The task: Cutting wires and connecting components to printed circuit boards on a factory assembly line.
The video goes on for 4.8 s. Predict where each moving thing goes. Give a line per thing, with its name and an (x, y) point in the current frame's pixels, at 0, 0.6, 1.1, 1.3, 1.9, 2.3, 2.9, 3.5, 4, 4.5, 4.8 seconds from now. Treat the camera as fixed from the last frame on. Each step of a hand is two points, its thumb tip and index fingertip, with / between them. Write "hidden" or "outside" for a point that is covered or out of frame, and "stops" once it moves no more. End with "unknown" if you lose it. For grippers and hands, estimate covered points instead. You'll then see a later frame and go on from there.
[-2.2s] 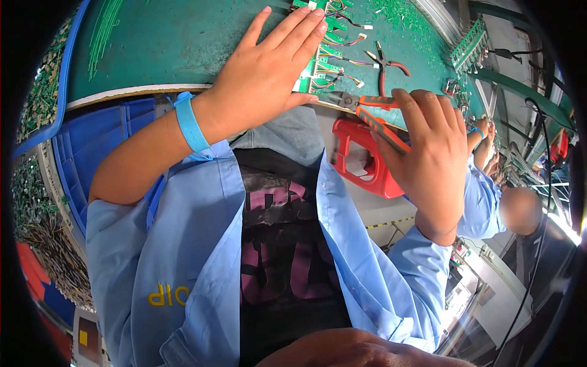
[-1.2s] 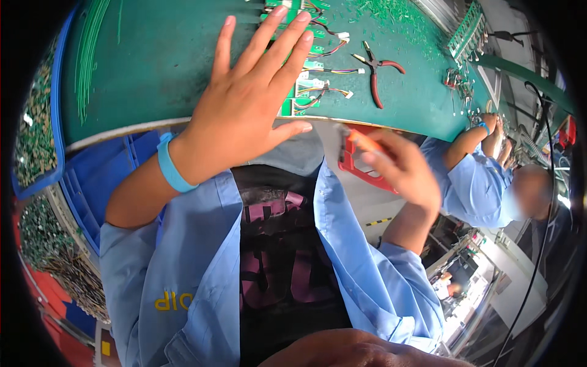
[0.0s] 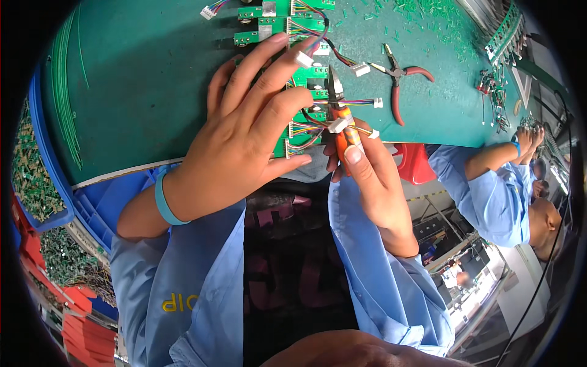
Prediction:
orange-handled cutters: (341, 119) (340, 111) (340, 115) (337, 103) (337, 100) (333, 91) (343, 78) (361, 45) (344, 28) (383, 35) (450, 67)
green circuit board panel with wires: (292, 78) (297, 70) (298, 67) (296, 63) (300, 61) (298, 60) (297, 51) (289, 45) (293, 47) (287, 53) (281, 86)
left hand: (291, 154)/(306, 105) (298, 153)/(314, 104) (294, 150)/(313, 107) (297, 149)/(311, 102) (302, 146)/(312, 98) (302, 149)/(312, 95) (298, 148)/(312, 93) (323, 162)/(315, 57) (312, 81)/outside (293, 53)/outside (179, 153)/(168, 69)
right hand: (346, 148)/(329, 132) (351, 150)/(337, 126) (347, 144)/(338, 122) (350, 132)/(337, 113) (352, 129)/(343, 109) (363, 115)/(342, 89) (341, 117)/(336, 91) (404, 62)/(346, 63) (376, 41)/(338, 57) (397, 48)/(373, 48) (441, 66)/(466, 66)

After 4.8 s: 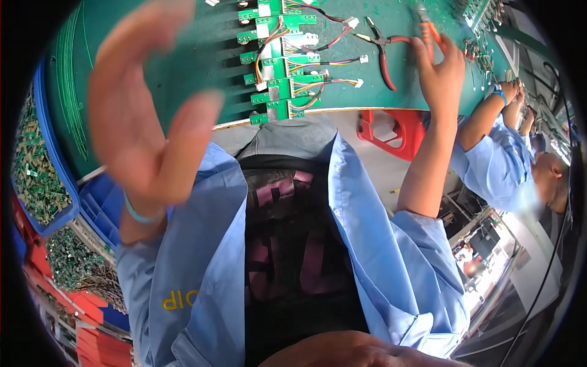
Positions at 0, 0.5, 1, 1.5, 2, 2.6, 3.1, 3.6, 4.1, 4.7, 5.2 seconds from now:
green circuit board panel with wires: (277, 55) (277, 55) (294, 55) (278, 35) (259, 33) (209, 7) (476, 44) (478, 46) (479, 35) stops
green circuit board panel with wires: (477, 11) (477, 11) (477, 11) (477, 11) (477, 11) (477, 11) (477, 11) (477, 11) outside (214, 49) (228, 43)
left hand: (193, 102)/(192, 20) (285, 141)/(301, 105) (296, 99)/(307, 43) (290, 97)/(304, 31) (283, 219)/(282, 177) (179, 49)/(191, 21) (470, 33)/(457, 4) (481, 28)/(469, 16) (353, 9)/outside (206, 183)/(161, 137) (221, 140)/(229, 78)
right hand: (421, 35)/(444, 32) (420, 47)/(428, 30) (325, 85)/(320, 46) (322, 123)/(306, 107) outside (218, 10)/outside (508, 50)/(476, 26) (499, 40)/(505, 52) unknown

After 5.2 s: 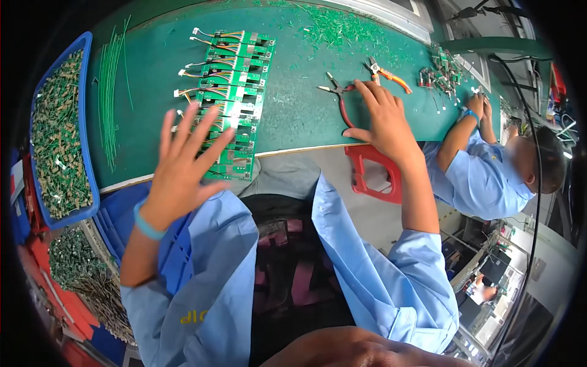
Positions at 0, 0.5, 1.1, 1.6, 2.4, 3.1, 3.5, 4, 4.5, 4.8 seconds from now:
red-handled pliers: (344, 95) (343, 57) (299, 31) (294, 27) (297, 49) (316, 90) (304, 107) (305, 137) (325, 89) (301, 91)
green circuit board panel with wires: (234, 106) (243, 90) (253, 87) (256, 84) (252, 88) (260, 92) (260, 97) (263, 104) stops
left hand: (225, 179)/(234, 130) (261, 90)/(267, 49) (267, 63)/(257, 33) (266, 61)/(260, 35) (257, 61)/(258, 51) (278, 85)/(270, 49) (277, 97)/(270, 49) (279, 117)/(278, 53) (283, 121)/(288, 49) (284, 127)/(287, 57)
right hand: (351, 122)/(357, 85) (337, 86)/(321, 68) (299, 33)/(309, 43) (296, 28)/(320, 41) (306, 54)/(324, 64) (331, 99)/(336, 104) (322, 123)/(330, 122) (328, 150)/(327, 148) (340, 90)/(346, 83) (292, 154)/(300, 153)

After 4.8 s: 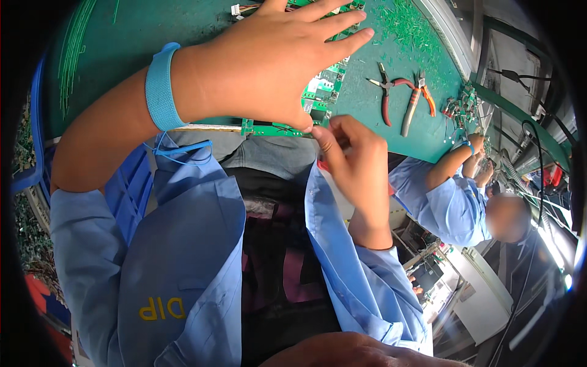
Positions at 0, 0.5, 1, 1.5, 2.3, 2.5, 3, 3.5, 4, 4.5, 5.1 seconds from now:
green circuit board panel with wires: (307, 69) (302, 74) (304, 75) (301, 78) (294, 76) (296, 73) (291, 69) (289, 65) (297, 55) (299, 47) (304, 43)
small green circuit board scraps: hidden hidden hidden hidden hidden hidden (393, 104) (382, 59) (422, 19) outside hidden
left hand: (324, 112)/(370, 34) (320, 103)/(359, 39) (317, 88)/(361, 42) (316, 119)/(344, 71) (327, 86)/(352, 51) (327, 84)/(355, 50) (334, 55)/(348, 36) (333, 40)/(338, 32) (334, 27)/outside (329, 30)/(343, 0) (342, 26)/outside
right hand: (312, 141)/(321, 143) (316, 124)/(317, 131) (310, 128)/(305, 126) (319, 131)/(317, 132) (342, 94)/(342, 103) (339, 90)/(339, 99) (406, 87)/(403, 92) (401, 49)/(377, 52) (368, 18)/(357, 25) outside (384, 4)/(383, 3)

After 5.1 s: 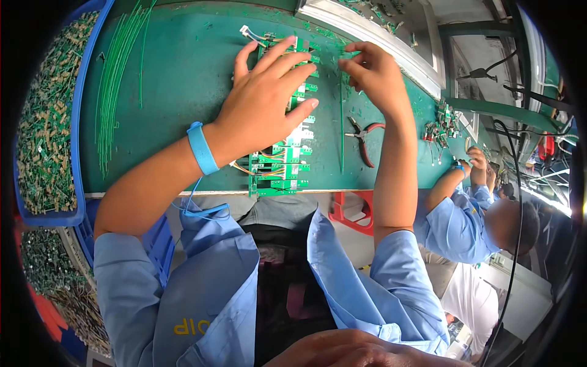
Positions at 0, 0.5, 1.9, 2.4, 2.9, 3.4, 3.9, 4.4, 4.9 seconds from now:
orange-handled cutters: (377, 142) (377, 142) (377, 142) (398, 143) (414, 144) (396, 113) (356, 86) (345, 122) (344, 117)
thin green circuit board edge strip: (342, 119) (340, 106) hidden hidden hidden hidden hidden hidden hidden
left hand: (308, 99)/(315, 69) (337, 112)/(333, 119) (126, 178)/(116, 160) (243, 209)/(267, 168) (240, 178)/(278, 123) (276, 73)/(282, 48) (299, 78)/(300, 65) (299, 74)/(300, 61) (307, 78)/(307, 55)
right hand: (339, 64)/(340, 62) (360, 54)/(354, 53) (370, 165)/(389, 134) (364, 167)/(389, 117) (377, 152)/(402, 125) (386, 127)/(400, 108) (365, 102)/(371, 72) (363, 121)/(368, 90) (367, 127)/(372, 96)

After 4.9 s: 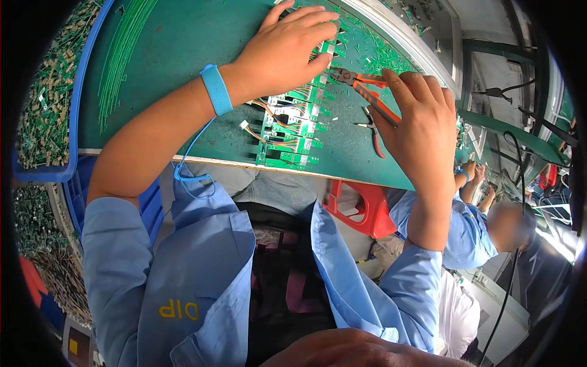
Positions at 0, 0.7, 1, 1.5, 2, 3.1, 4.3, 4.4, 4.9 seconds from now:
orange-handled cutters: (367, 87) (368, 120) (375, 123) (353, 153) (350, 153) (330, 160) (329, 152) (333, 152) (334, 148)
green circuit board panel with wires: (298, 94) (296, 108) (296, 108) (296, 111) hidden (295, 117) stops
left hand: (328, 57)/(332, 35) (327, 90)/(348, 68) (326, 90)/(347, 68) (325, 123)/(345, 85) unknown
right hand: (380, 114)/(390, 85) (381, 138)/(385, 102) (375, 159)/(382, 129) (372, 170)/(372, 136) (367, 169)/(369, 140) (328, 177)/(319, 167) (337, 159)/(316, 152) (339, 159)/(319, 150) (339, 157)/(322, 149)

